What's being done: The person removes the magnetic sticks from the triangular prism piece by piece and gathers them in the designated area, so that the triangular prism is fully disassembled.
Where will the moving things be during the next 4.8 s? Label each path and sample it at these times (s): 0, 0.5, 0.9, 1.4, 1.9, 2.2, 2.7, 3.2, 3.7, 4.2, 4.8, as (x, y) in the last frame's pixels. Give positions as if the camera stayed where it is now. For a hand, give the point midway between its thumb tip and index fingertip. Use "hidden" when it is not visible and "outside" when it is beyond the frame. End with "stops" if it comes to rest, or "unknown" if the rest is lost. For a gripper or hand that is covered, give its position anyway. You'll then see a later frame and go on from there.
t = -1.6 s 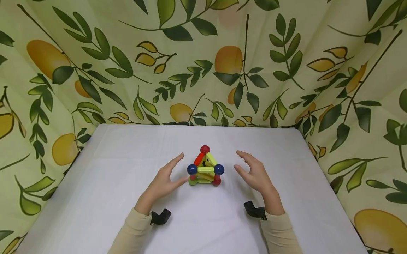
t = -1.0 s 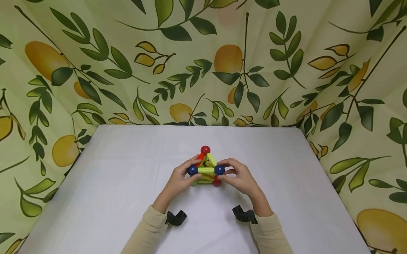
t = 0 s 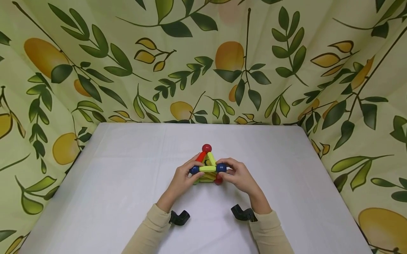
blue magnetic ball: (221, 168) (240, 157) (240, 152) (239, 150) stops
right hand: (219, 171) (239, 158) (241, 152) (241, 150) (242, 149) (244, 149) (243, 149) (221, 163) (211, 172) stops

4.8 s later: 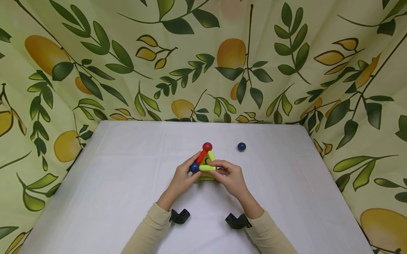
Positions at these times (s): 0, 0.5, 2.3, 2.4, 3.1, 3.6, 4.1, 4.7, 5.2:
short lime-green magnetic stick: (208, 168) (216, 163) (255, 158) stops
right hand: (212, 170) (222, 164) (261, 157) (261, 157) (260, 156) (257, 153) (240, 154) (217, 159) (212, 160)

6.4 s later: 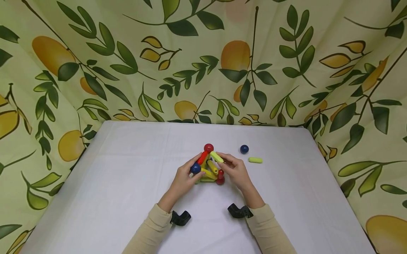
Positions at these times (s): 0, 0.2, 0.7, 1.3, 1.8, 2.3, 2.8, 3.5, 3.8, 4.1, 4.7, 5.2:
short lime-green magnetic stick: (217, 157) (213, 160) (232, 157) (256, 162) stops
right hand: (219, 160) (217, 162) (236, 159) (261, 163) (262, 166) (264, 166) (268, 163) (244, 163) (233, 167) (227, 171) (222, 175) (224, 174)

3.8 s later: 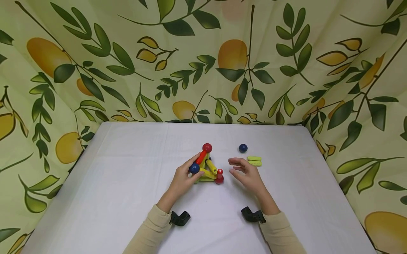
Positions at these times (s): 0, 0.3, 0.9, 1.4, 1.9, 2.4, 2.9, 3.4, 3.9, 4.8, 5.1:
short red magnetic stick: (219, 174) (219, 174) (220, 173) (222, 174) (227, 170) (254, 165) stops
right hand: (232, 167) (225, 170) (221, 175) (223, 173) (232, 167) (257, 164) (260, 167) (262, 169) (264, 168) (259, 164) (248, 165)

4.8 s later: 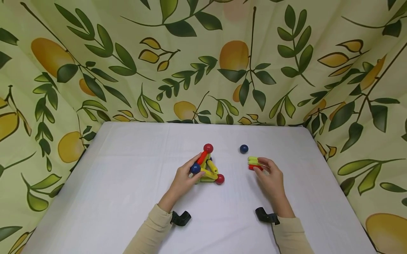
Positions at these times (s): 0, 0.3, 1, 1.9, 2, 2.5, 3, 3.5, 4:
long yellow magnetic stick: (212, 167) (212, 167) (212, 167) (216, 164) (216, 164) (219, 162) (251, 153) (279, 156) (278, 161)
right hand: (260, 164) (249, 166) (216, 167) (218, 168) (219, 167) (226, 163) (260, 153) (288, 157) (289, 161)

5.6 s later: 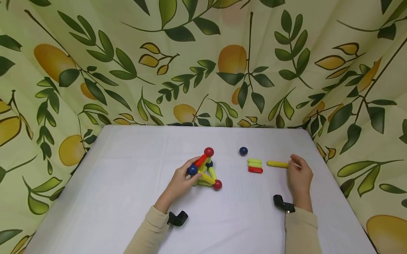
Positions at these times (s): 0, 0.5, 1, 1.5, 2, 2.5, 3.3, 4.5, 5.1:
red magnetic ball: (209, 152) (215, 158) (218, 164) (218, 163) (219, 162) (222, 158) (229, 156) stops
right hand: (295, 158) (248, 156) (218, 165) (217, 165) (218, 163) (222, 159) (229, 156) (230, 153) (223, 162)

